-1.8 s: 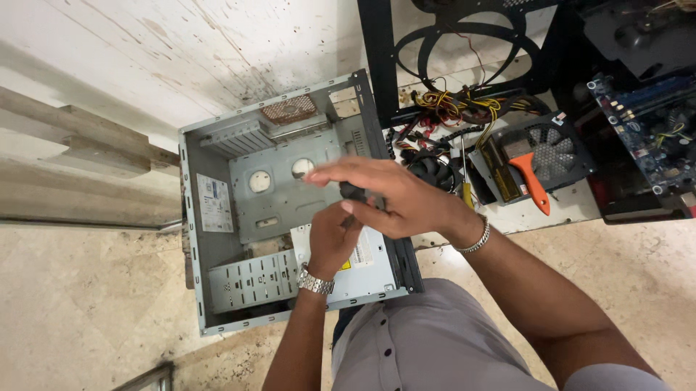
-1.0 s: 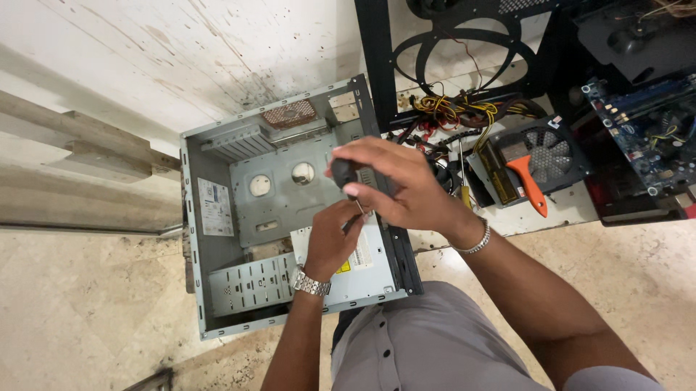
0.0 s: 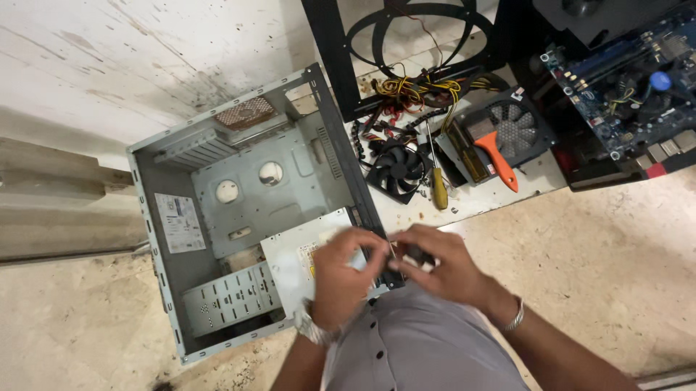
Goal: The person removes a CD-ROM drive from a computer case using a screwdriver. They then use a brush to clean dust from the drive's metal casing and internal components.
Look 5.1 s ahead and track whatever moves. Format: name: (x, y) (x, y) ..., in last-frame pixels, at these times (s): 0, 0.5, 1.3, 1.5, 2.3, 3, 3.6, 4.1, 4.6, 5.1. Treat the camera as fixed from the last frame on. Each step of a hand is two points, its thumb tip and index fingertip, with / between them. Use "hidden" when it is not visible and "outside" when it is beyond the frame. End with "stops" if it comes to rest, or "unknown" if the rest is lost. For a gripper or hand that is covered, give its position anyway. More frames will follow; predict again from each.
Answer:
black-handled screwdriver: (413, 253) (445, 247) (461, 231) (463, 222) (385, 294) (358, 296) (342, 295) (337, 290) (354, 279) (385, 291)
CD-ROM drive: (310, 261) (310, 261) (288, 248) (283, 248) (298, 252) (300, 250) (292, 260) stops
left hand: (383, 241)/(375, 242) (399, 268)/(396, 254) (289, 209)/(272, 189) (260, 212)/(246, 206) (359, 287)/(355, 264) (362, 285)/(376, 273) (371, 280)/(377, 282) (376, 278)/(369, 275) (358, 281)/(370, 263) (355, 285)/(347, 236)
right hand: (392, 260)/(388, 235) (428, 245)/(437, 253) (449, 233)/(452, 228) (448, 223)/(449, 210) (384, 304)/(397, 281) (362, 309)/(370, 278) (343, 295)/(349, 287) (342, 298)/(360, 272) (360, 288)/(380, 265) (366, 285)/(370, 279)

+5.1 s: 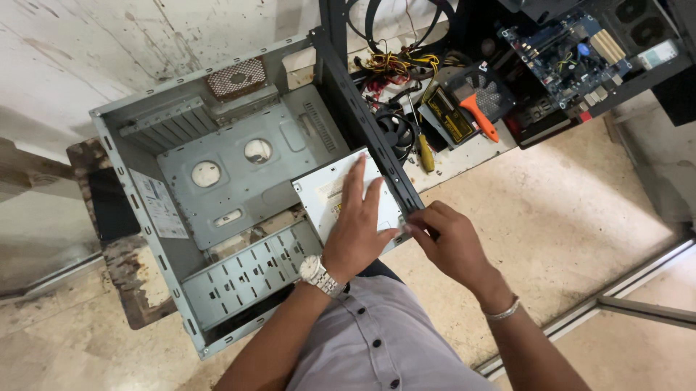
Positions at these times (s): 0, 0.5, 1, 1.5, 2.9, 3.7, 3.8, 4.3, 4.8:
black-handled screwdriver: (426, 229) (435, 196) (441, 174) hidden (486, 206) (414, 207) (414, 210) (411, 210) (409, 217)
left hand: (394, 231)/(385, 181) (398, 232)/(362, 175) (402, 241)/(348, 157) (397, 194)/(350, 151) (383, 235)/(362, 151) (382, 249)/(366, 161) (384, 246)/(366, 163) (355, 259)/(349, 169) (355, 260)/(344, 173)
right hand: (406, 229)/(409, 222) (405, 225)/(410, 225) (435, 175)/(437, 174) (411, 166)/(412, 164) (507, 207)/(480, 197) (414, 224)/(415, 200) (413, 222)/(415, 203) stops

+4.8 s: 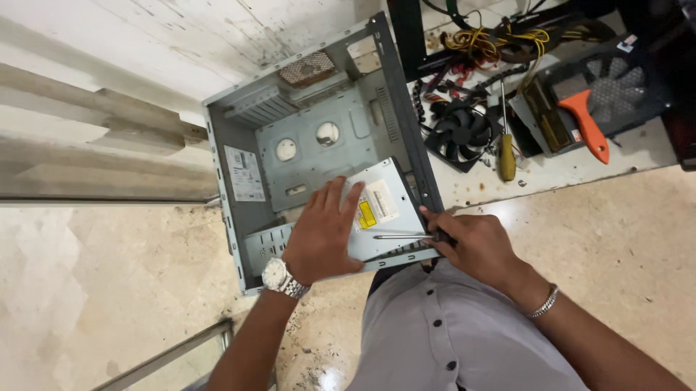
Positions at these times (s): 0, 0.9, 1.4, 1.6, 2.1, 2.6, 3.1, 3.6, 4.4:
black-handled screwdriver: (426, 237) (345, 225) (294, 217) (287, 221) (303, 210) (290, 249) (272, 304) (274, 309) hidden
CD-ROM drive: (364, 213) (324, 235) (235, 252) (214, 257) (261, 240) (308, 232) (145, 284) stops
silver metal drive cover: hidden (368, 218) (331, 222) (328, 227) (331, 206) (383, 217) (344, 230) (347, 234) (339, 220)
left hand: (358, 264)/(360, 182) (322, 279)/(261, 215) (326, 286)/(275, 178) (320, 284)/(271, 174) (325, 270)/(287, 179) (335, 268)/(316, 187) (309, 286)/(300, 271) (313, 282)/(298, 274) (273, 246)/(277, 237)
right hand: (433, 240)/(431, 225) (360, 276)/(308, 219) (333, 270)/(299, 209) (321, 278)/(304, 215) (346, 260)/(335, 182) (420, 250)/(419, 165) (405, 245)/(402, 192) (400, 246)/(400, 192) (419, 201)/(393, 197)

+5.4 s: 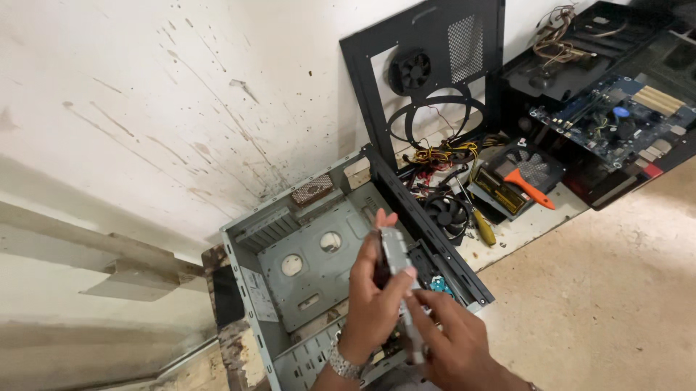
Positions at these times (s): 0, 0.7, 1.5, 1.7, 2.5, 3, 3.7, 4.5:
black-handled screwdriver: hidden (444, 266) (472, 263) (492, 267) (536, 232) (564, 281) (580, 176) (529, 265)
silver metal drive cover: (400, 285) (424, 328) (414, 319) (417, 322) (425, 308) (454, 250) (547, 195) (471, 203)
left hand: (411, 268)/(383, 212) (422, 292)/(421, 249) (394, 271)/(398, 246) (404, 273)/(412, 248) (411, 265)/(419, 243) (435, 240)/(438, 218) (533, 211)/(538, 203) (447, 226)/(431, 210)
right hand: (407, 330)/(408, 298) (409, 261)/(422, 280) (511, 282)/(493, 286) (500, 283)/(494, 279) (533, 262)/(531, 270) (581, 257)/(529, 256) (542, 224)/(543, 187) (514, 263)/(499, 267)

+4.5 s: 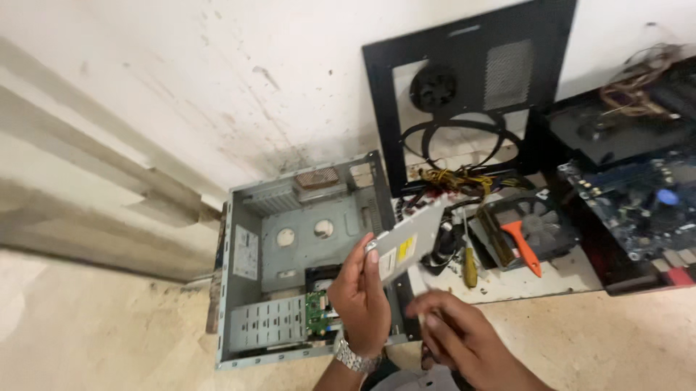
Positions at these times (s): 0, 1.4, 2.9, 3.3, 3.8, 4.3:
black-handled screwdriver: (440, 320) (317, 320) (346, 329) (349, 326) (343, 325) (380, 310)
silver metal drive cover: (407, 243) (326, 242) (309, 245) (315, 245) (320, 236) (348, 232)
left hand: (370, 257)/(370, 237) (294, 266)/(300, 252) (289, 276)/(289, 267) (293, 273)/(295, 265) (303, 269)/(303, 260) (335, 261)/(337, 252)
right hand: (427, 312)/(414, 311) (344, 345)/(349, 317) (382, 345)/(380, 338) (374, 351)/(385, 336) (374, 347)/(373, 337) (402, 336)/(408, 322)

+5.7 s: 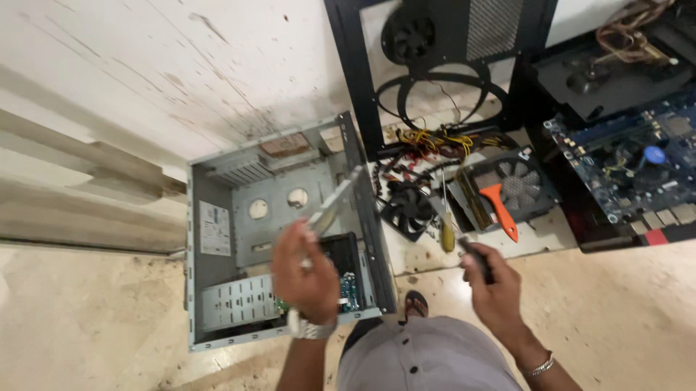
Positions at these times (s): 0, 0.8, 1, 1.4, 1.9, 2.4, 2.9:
black-handled screwdriver: (468, 248) (462, 233) (454, 215) (437, 221) stops
silver metal drive cover: (332, 206) (283, 282) (292, 294) (333, 317) (312, 314) (290, 322) (295, 302)
left hand: (305, 236)/(299, 225) (227, 304)/(223, 302) (237, 316)/(233, 310) (288, 311)/(272, 295) (291, 339)/(296, 320) (241, 335)/(263, 311) (255, 315)/(268, 288)
right hand: (467, 262)/(467, 248) (461, 243)/(469, 224) (454, 243)/(457, 222) (365, 331)/(361, 323) (340, 376)/(330, 347) (444, 236)/(446, 243) (512, 215)/(512, 200)

